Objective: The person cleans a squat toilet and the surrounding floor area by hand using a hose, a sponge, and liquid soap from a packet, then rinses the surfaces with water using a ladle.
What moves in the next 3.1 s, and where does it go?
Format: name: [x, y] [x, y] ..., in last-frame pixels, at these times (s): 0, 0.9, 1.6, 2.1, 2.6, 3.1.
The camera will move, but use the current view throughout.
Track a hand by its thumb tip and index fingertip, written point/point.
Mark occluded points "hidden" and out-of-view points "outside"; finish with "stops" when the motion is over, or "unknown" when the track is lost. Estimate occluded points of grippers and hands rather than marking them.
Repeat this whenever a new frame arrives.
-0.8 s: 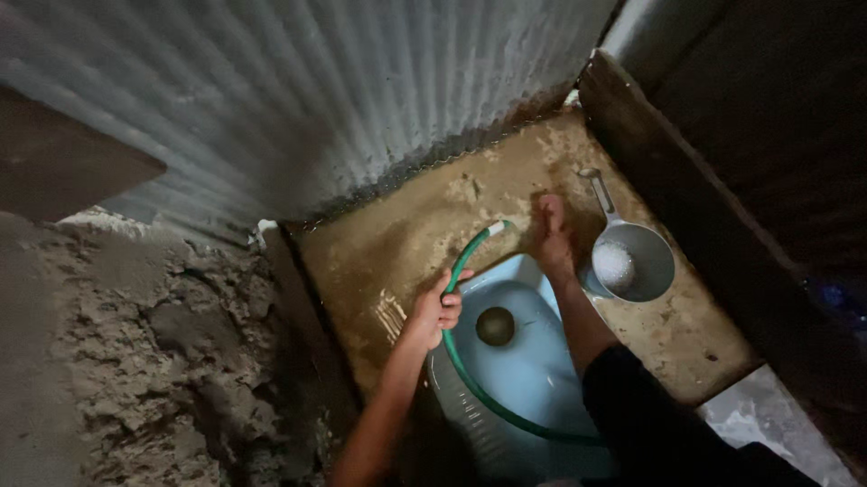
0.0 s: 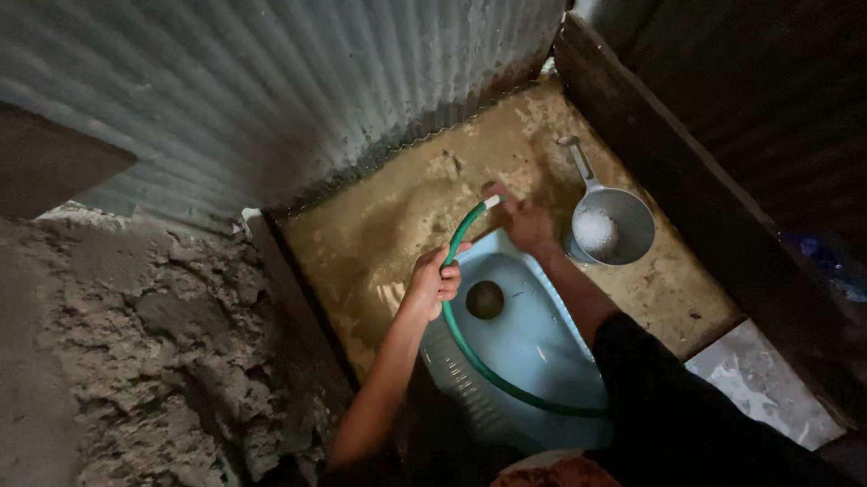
green hose: [474, 361] [462, 368] [473, 432] [460, 464] [467, 450] [472, 415]
pink sponge: [501, 198] [502, 226] stops
gray plastic ladle: [610, 226] [582, 240] [518, 233] [479, 297] [549, 236] [580, 227]
left hand: [444, 245]/[467, 247] [447, 243]/[466, 250] [412, 321]/[436, 321] [401, 369]/[418, 357] [430, 318]/[453, 325] [455, 277]/[475, 288]
right hand: [500, 219]/[503, 198] [605, 250]/[603, 225] [539, 242]/[544, 207] [519, 307]/[503, 263] [572, 244]/[577, 221] [606, 240]/[634, 224]

